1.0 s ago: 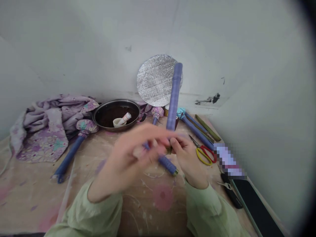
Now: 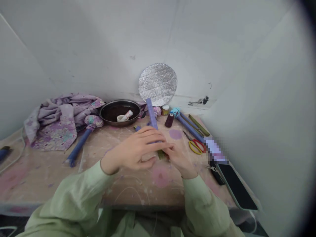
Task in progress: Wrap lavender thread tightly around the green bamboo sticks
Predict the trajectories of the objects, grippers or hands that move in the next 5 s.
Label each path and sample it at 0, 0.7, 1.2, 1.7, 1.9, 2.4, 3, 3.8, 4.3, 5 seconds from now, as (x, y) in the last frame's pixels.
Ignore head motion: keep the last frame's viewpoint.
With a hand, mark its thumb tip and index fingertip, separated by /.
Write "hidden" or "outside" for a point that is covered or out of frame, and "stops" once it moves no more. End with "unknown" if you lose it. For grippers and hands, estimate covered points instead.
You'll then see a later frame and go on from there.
green bamboo stick wrapped in lavender thread: (155, 128) (141, 136) (143, 138) (145, 140) (144, 139) (145, 139) (139, 134) (145, 135) (147, 134) (146, 128)
left hand: (150, 208)/(147, 192) (159, 134)/(154, 137) (158, 141)/(158, 136) (160, 144)/(158, 140) (161, 144)/(158, 140) (163, 144)/(157, 141) (158, 139)/(153, 138) (163, 149)/(157, 145) (161, 145)/(157, 144) (162, 137)/(158, 137)
right hand: (159, 145)/(163, 154) (157, 137)/(155, 137) (161, 140)/(157, 143) (162, 143)/(158, 146) (163, 144)/(161, 147) (165, 142)/(163, 145) (162, 133)/(160, 136) (158, 136)/(163, 140) (161, 130)/(161, 132) (170, 127)/(164, 132)

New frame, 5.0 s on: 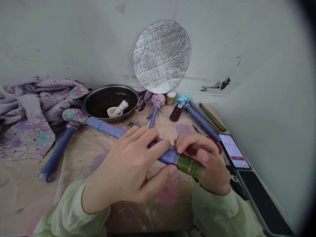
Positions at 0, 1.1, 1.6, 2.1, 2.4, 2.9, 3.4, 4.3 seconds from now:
green bamboo stick wrapped in lavender thread: (144, 145) (153, 149) (159, 148) (155, 138) (152, 138) (147, 136) (150, 140) (170, 151)
left hand: (175, 165)/(166, 156) (172, 155)/(192, 139) (179, 153)/(193, 131) (171, 143)/(178, 125) (169, 137)/(172, 120) (167, 133)/(171, 120) (172, 137)/(174, 124) (180, 149)/(188, 126)
right hand: (198, 154)/(180, 156) (203, 147)/(185, 138) (192, 144)/(190, 134) (185, 133)/(184, 131) (181, 133)/(183, 128) (180, 130)/(178, 131) (179, 129)/(178, 135) (187, 127)/(186, 132)

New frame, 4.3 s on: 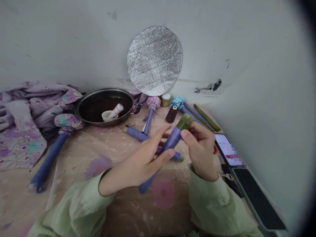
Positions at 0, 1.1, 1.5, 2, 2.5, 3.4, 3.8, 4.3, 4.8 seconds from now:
green bamboo stick wrapped in lavender thread: (164, 153) (144, 137) (143, 136) (161, 158) (152, 145) (143, 137) (142, 136) (142, 140) (155, 141)
left hand: (174, 151)/(181, 129) (158, 131)/(156, 125) (155, 132)/(155, 128) (172, 151)/(171, 155) (169, 142)/(170, 134) (157, 132)/(160, 121) (157, 132)/(161, 120) (153, 134)/(164, 121) (162, 137)/(170, 124)
right hand: (180, 129)/(179, 134) (174, 127)/(173, 127) (172, 126)/(171, 131) (172, 133)/(175, 139) (177, 126)/(176, 130) (174, 128)/(173, 129) (174, 123)/(175, 134) (174, 122)/(177, 137) (183, 123)/(180, 130)

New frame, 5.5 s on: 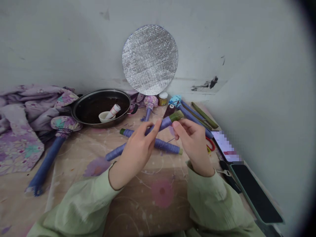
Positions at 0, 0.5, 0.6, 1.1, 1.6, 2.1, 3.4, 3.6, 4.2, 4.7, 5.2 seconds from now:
green bamboo stick wrapped in lavender thread: (145, 136) (157, 158) (153, 151) (146, 145) (143, 141) (142, 136) (137, 132) (134, 132) (146, 139) (146, 153) (143, 153)
left hand: (153, 136)/(161, 121) (167, 145)/(172, 142) (165, 142)/(166, 147) (161, 136)/(156, 143) (157, 131)/(155, 135) (154, 130)/(157, 125) (150, 130)/(156, 120) (149, 129)/(155, 119) (157, 137)/(164, 125) (166, 144)/(168, 130) (165, 138)/(166, 129)
right hand: (172, 122)/(174, 132) (169, 128)/(177, 137) (169, 129)/(176, 137) (172, 124)/(175, 135) (169, 127)/(165, 130) (166, 127)/(163, 129) (166, 126)/(164, 131) (166, 126)/(163, 132) (169, 119)/(174, 134) (164, 128)/(172, 137) (165, 124)/(171, 137)

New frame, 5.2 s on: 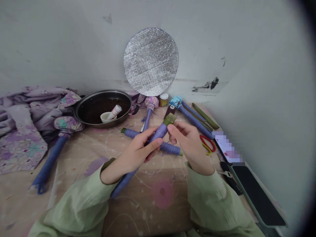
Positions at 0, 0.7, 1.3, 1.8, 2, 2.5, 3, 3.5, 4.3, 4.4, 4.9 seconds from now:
green bamboo stick wrapped in lavender thread: (144, 153) (134, 150) (137, 143) (142, 139) (146, 140) (152, 151) (154, 148) (151, 146) (156, 154) stops
left hand: (165, 138)/(166, 130) (148, 128)/(150, 112) (152, 127)/(152, 112) (152, 128)/(155, 114) (155, 130)/(158, 123) (163, 136)/(162, 130) (167, 139)/(164, 133) (165, 140)/(158, 137) (162, 142)/(167, 141) (163, 142)/(167, 141) (168, 148)/(159, 145)
right hand: (165, 124)/(172, 137) (166, 125)/(167, 134) (176, 125)/(174, 131) (175, 129)/(172, 136) (173, 130)/(170, 137) (172, 133)/(170, 140) (172, 133)/(169, 140) (172, 135)/(168, 142) (175, 135)/(172, 142) (176, 135)/(172, 142) (176, 135)/(174, 145)

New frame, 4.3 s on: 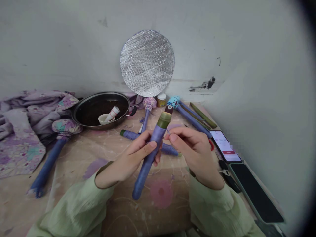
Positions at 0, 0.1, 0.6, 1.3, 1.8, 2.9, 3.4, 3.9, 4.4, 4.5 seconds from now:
green bamboo stick wrapped in lavender thread: (151, 155) (151, 155) (150, 153) (145, 149) (141, 148) (137, 146) (121, 140) (132, 136) (137, 137) (137, 139)
left hand: (157, 142)/(162, 141) (158, 142)/(162, 141) (162, 148)/(154, 146) (159, 147)/(149, 145) (154, 142)/(151, 141) (156, 142)/(144, 140) (138, 128)/(125, 130) (145, 130)/(134, 129) (152, 134)/(141, 133) (153, 134)/(144, 134)
right hand: (169, 135)/(166, 142) (169, 135)/(166, 142) (169, 135)/(168, 145) (164, 135)/(169, 143) (161, 133)/(170, 142) (166, 131)/(165, 137) (167, 131)/(167, 140) (174, 134)/(171, 141) (164, 143)/(159, 152) (162, 144)/(158, 153)

